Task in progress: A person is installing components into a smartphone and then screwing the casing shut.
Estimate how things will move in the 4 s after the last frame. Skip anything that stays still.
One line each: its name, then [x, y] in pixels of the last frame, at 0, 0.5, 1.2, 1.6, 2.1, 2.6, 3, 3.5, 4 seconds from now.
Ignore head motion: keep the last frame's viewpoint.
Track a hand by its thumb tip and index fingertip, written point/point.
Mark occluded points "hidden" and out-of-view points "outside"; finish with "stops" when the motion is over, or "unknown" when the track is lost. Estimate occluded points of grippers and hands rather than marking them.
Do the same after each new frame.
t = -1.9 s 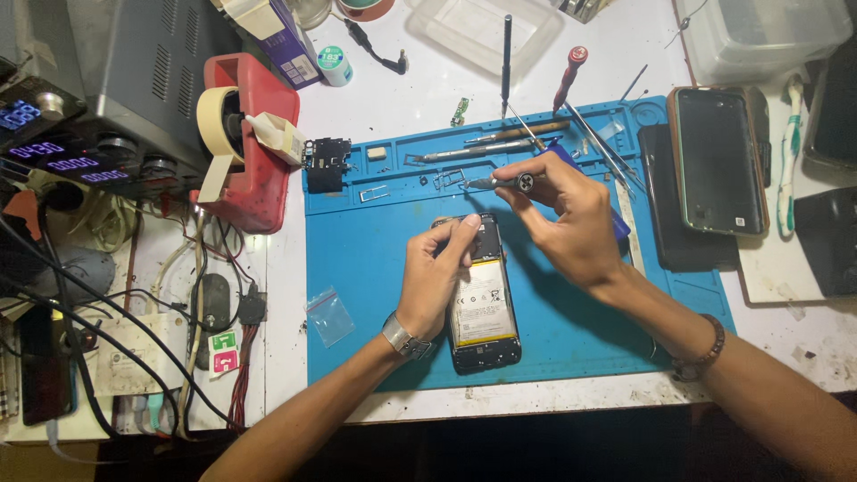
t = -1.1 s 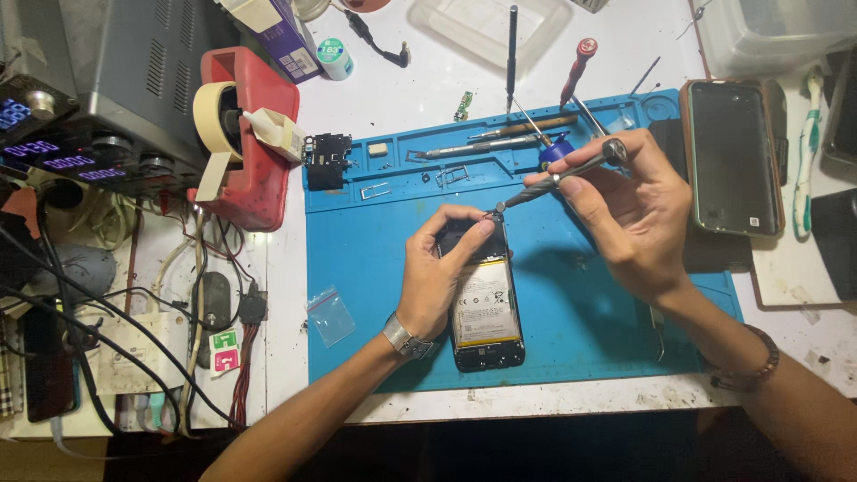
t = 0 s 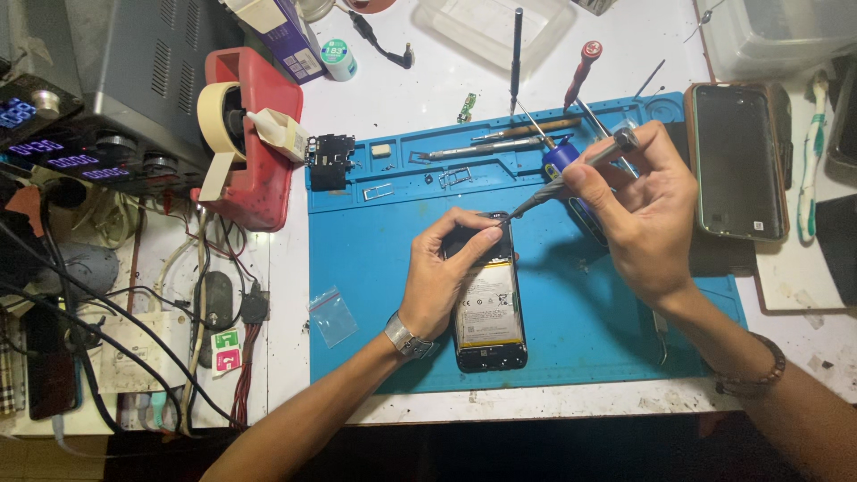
smartphone: [486, 292] [486, 292] [500, 305] [500, 305] [503, 305] [501, 304] [442, 254] [443, 256] [450, 261]
silver precision screwdriver: [570, 175] [570, 177] [511, 227] [504, 220] [504, 212] [501, 205] [522, 171] [516, 179] [556, 158]
left hand: [497, 231]/[496, 231] [497, 231]/[494, 234] [502, 238]/[509, 244] [505, 239]/[515, 239] [506, 237]/[509, 247] [504, 236]/[511, 243] [428, 194]/[426, 181] [425, 196]/[448, 182] [463, 210]/[466, 190]
right hand: [572, 168]/[599, 164] [568, 172]/[593, 165] [523, 241]/[552, 227] [513, 234]/[542, 214] [515, 229]/[538, 208] [507, 221]/[549, 175] [520, 174]/[527, 163] [513, 181]/[519, 170] [561, 150]/[569, 139]

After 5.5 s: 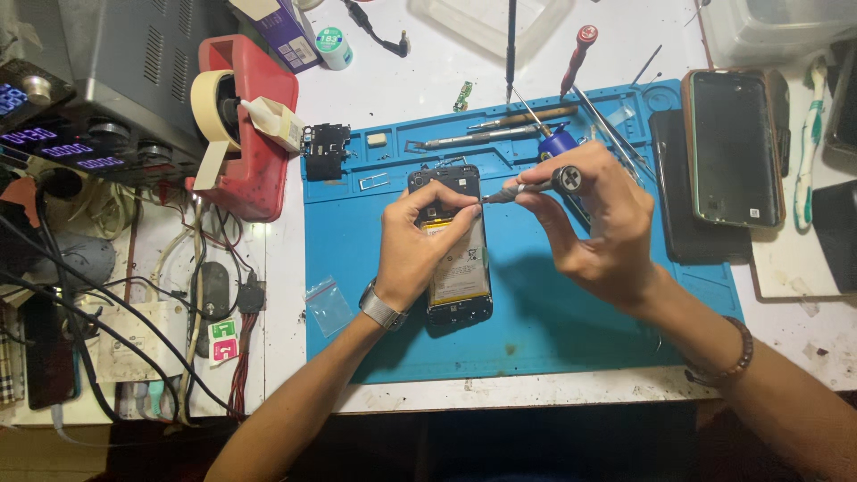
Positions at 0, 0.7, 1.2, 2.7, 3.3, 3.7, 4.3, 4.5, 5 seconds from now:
smartphone: [451, 249] [469, 258] [472, 265] [478, 274] [477, 268] [477, 266] [483, 269] [485, 273] [483, 278]
silver precision screwdriver: [525, 189] [542, 179] [520, 186] [537, 175] [550, 164] [552, 165] [556, 174] [526, 189] [516, 187]
left hand: [478, 208]/[478, 201] [444, 182]/[446, 192] [443, 183]/[447, 195] [479, 202]/[485, 206] [473, 191]/[480, 203] [475, 191]/[483, 208] [488, 215]/[473, 163] [489, 219]/[474, 163] [487, 222]/[473, 168]
right hand: [522, 190]/[531, 178] [537, 190]/[556, 160] [528, 196]/[558, 186] [539, 178]/[563, 138] [555, 163]/[569, 150] [558, 161]/[572, 147] [558, 181]/[610, 164] [538, 201]/[576, 187] [526, 204]/[564, 180]

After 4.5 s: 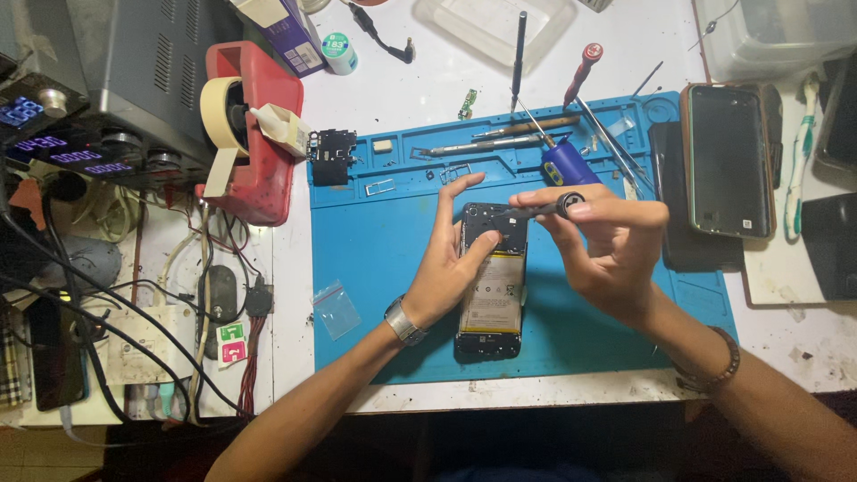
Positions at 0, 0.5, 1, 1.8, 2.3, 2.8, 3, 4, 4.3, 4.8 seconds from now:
smartphone: [491, 284] [490, 288] [492, 288] [474, 285] [475, 285] [476, 286] [479, 285] [492, 272] [441, 207] [395, 189]
silver precision screwdriver: [536, 210] [524, 208] [528, 205] [511, 170] [513, 172] [550, 157] [529, 162] [547, 217] [539, 244] [539, 244]
left hand: [496, 232]/[482, 177] [493, 235]/[480, 181] [493, 233]/[448, 166] [468, 236]/[430, 174] [464, 230]/[426, 168] [470, 230]/[438, 172] [479, 231]/[450, 179] [502, 259]/[493, 204] [438, 191]/[422, 152] [379, 168]/[415, 161]
right hand: [546, 221]/[584, 212] [534, 222]/[572, 203] [528, 220]/[561, 201] [516, 175]/[523, 165] [519, 172]/[527, 159] [558, 152]/[560, 136] [538, 165]/[554, 121] [532, 188]/[526, 183] [536, 202]/[526, 198] outside

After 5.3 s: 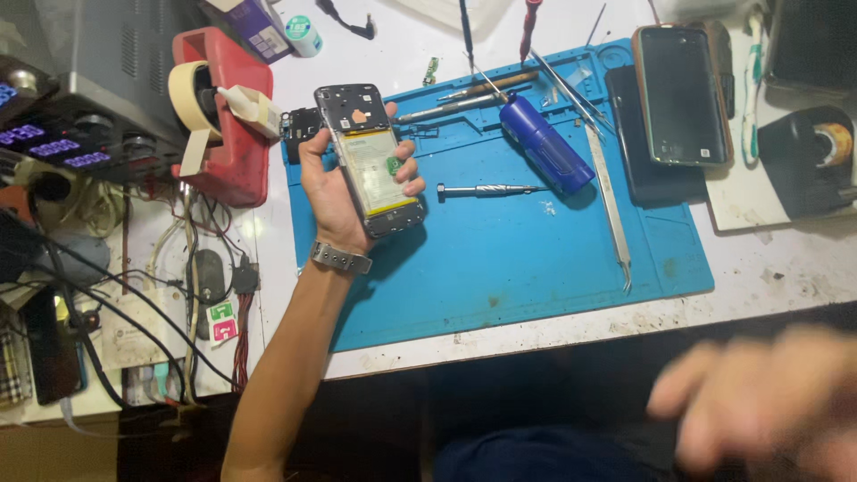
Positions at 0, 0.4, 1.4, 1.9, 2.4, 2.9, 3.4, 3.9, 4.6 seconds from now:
smartphone: [370, 162] [386, 138] [406, 139] [432, 220] [478, 232] [476, 233] [469, 233] [473, 232] [470, 261]
phone back cover with green rim: [683, 96] [686, 92] [552, 219] [493, 229] [505, 221] [474, 235] [468, 235] [472, 234] [469, 264]
left hand: [328, 126]/[396, 105] [353, 111]/[396, 107] [391, 141]/[366, 105] [416, 220]/[385, 177] [460, 238]/[429, 202] [465, 244]/[431, 200] [443, 237]/[423, 198] [446, 239]/[426, 205] [434, 233]/[409, 192]

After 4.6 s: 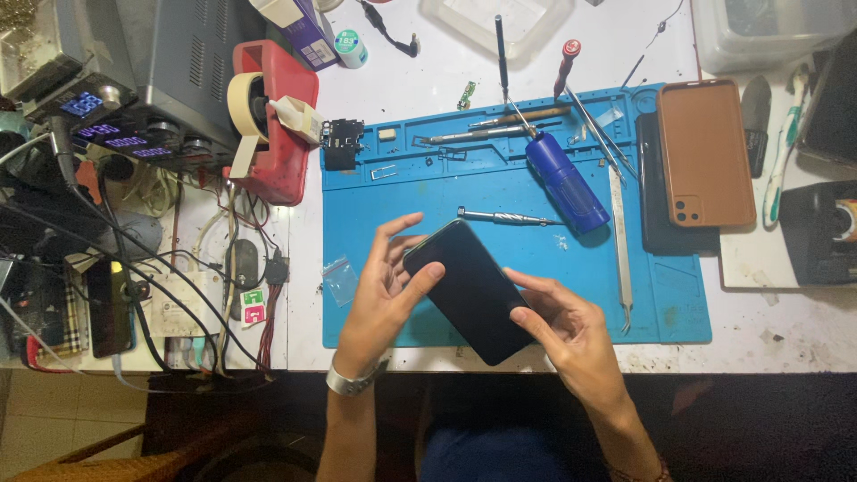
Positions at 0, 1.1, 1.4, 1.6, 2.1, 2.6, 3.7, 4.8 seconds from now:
smartphone: [473, 292] [495, 295] [471, 288] [464, 288] [460, 301] [477, 261] [490, 265] [502, 256]
phone back cover with green rim: [473, 292] [495, 285] [471, 279] [464, 280] [460, 296] [477, 256] [490, 260] [502, 253]
left hand: [442, 266]/[424, 222] [439, 271]/[452, 263] [412, 273]/[427, 265] [407, 288]/[418, 274] [439, 303]/[449, 287] [450, 247]/[460, 234] [484, 269]/[491, 250] [449, 267]/[450, 241]
right hand: [511, 310]/[501, 271] [572, 284]/[568, 265] [634, 264]/[618, 248] [596, 263]/[597, 247] [497, 304]/[491, 282] [506, 272]/[516, 248] [530, 262]/[521, 256] [481, 255]/[473, 255]

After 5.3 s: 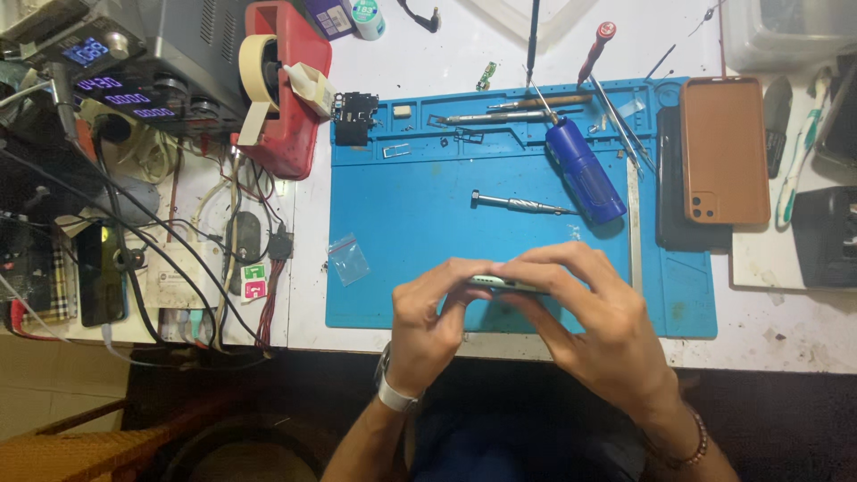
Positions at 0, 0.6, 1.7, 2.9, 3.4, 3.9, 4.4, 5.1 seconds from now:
smartphone: [506, 284] [522, 263] [463, 244] [476, 232] [477, 231] [472, 214] [488, 137] [522, 184]
phone back cover with green rim: [506, 284] [522, 260] [463, 238] [477, 226] [478, 226] [472, 207] [488, 137] [522, 184]
black SIM card tray: [469, 137] [469, 137] hidden [516, 213] hidden hidden hidden hidden
left hand: [479, 280]/[499, 270] [486, 275]/[487, 250] [436, 262]/[445, 247] [455, 242]/[459, 226] [448, 243]/[461, 225] [383, 191]/[377, 188] [484, 137]/[481, 111] [525, 192]/[521, 165]
right hand: [508, 293]/[503, 263] [593, 272]/[612, 260] [484, 139]/[482, 126] [526, 213]/[525, 207] [531, 230]/[525, 232] [523, 211]/[513, 191] [539, 169]/[532, 143] [550, 171]/[551, 168]

